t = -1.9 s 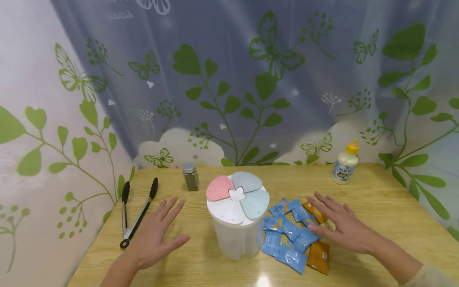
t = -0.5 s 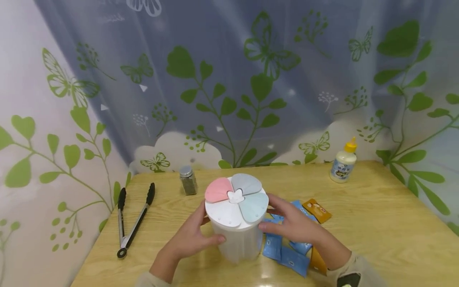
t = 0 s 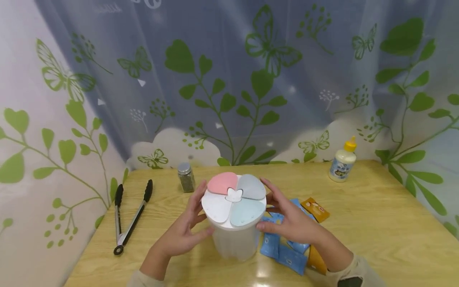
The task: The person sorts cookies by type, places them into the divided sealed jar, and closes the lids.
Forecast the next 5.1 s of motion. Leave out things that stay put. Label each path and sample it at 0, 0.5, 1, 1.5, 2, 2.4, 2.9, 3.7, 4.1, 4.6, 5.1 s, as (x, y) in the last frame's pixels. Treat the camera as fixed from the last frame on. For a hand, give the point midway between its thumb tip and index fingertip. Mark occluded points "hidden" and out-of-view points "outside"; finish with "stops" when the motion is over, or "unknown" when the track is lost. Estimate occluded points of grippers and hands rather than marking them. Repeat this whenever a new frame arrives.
left hand: (212, 203) (218, 198) (219, 196) (223, 199) (224, 206) (219, 196) (218, 194) (217, 188) stops
right hand: (258, 198) (256, 201) (251, 201) (253, 201) (253, 201) (253, 200) (267, 197) (294, 192) (305, 190) (309, 197) (309, 200)

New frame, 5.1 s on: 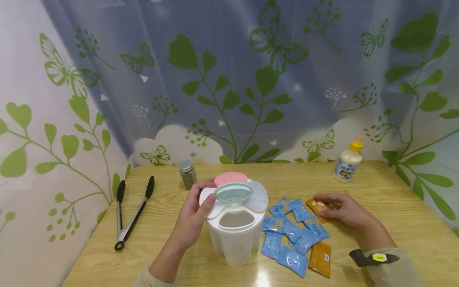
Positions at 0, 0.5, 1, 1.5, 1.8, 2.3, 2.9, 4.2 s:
orange cookie packet: (321, 210) (322, 208) (314, 201) (305, 202) (301, 205) (292, 209) (258, 218) (229, 219)
right hand: (312, 201) (314, 198) (309, 192) (301, 192) (298, 192) (293, 192) (268, 195) (248, 200)

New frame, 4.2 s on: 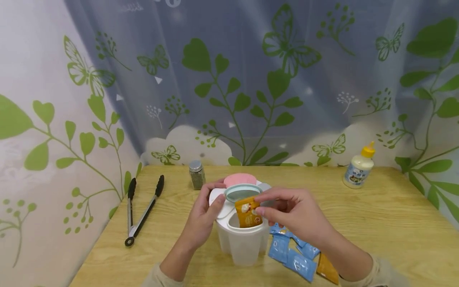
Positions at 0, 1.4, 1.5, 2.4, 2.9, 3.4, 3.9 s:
right hand: (258, 200) (288, 202) (292, 203) (316, 234) (320, 245) (320, 250) (322, 250)

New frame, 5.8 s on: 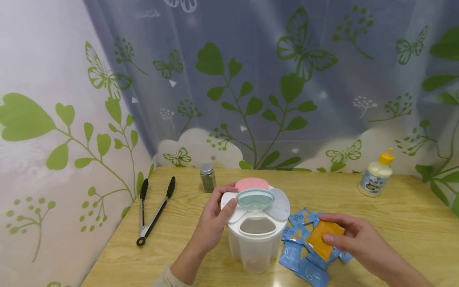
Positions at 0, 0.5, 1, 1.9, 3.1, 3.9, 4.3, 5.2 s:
orange cookie packet: (325, 239) (303, 220) (280, 209) (265, 212) hidden hidden hidden hidden
left hand: (236, 193) (236, 194) (237, 193) (236, 193) (243, 201) (242, 203) (240, 198) (235, 194)
right hand: (318, 222) (299, 203) (278, 196) (271, 203) (272, 198) stops

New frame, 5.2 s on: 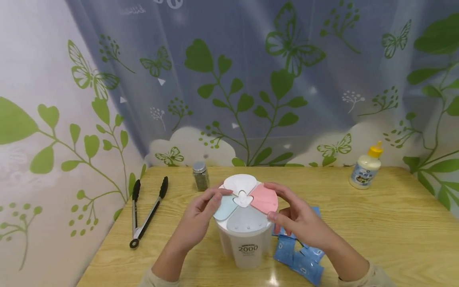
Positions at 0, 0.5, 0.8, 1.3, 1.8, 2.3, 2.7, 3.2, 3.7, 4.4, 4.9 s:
blue cookie packet: hidden hidden hidden hidden (314, 219) (314, 219) (314, 219) (313, 217) (313, 217) (313, 206) (307, 201)
left hand: (227, 192) (234, 207) (235, 207) (227, 193) stops
right hand: (265, 197) (263, 201) (264, 201) (265, 199) (282, 196) (304, 194) (308, 200) (306, 208) (309, 208) (310, 197) (303, 191)

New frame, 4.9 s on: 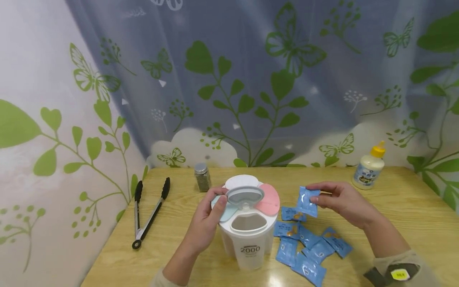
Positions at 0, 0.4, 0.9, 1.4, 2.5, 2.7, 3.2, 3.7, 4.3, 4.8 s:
blue cookie packet: (308, 202) (303, 204) (283, 202) (260, 205) (253, 218) hidden hidden hidden hidden hidden
right hand: (305, 191) (303, 192) (284, 191) (264, 197) (263, 202) (263, 202) (279, 200) (295, 201) (311, 209) (317, 214)

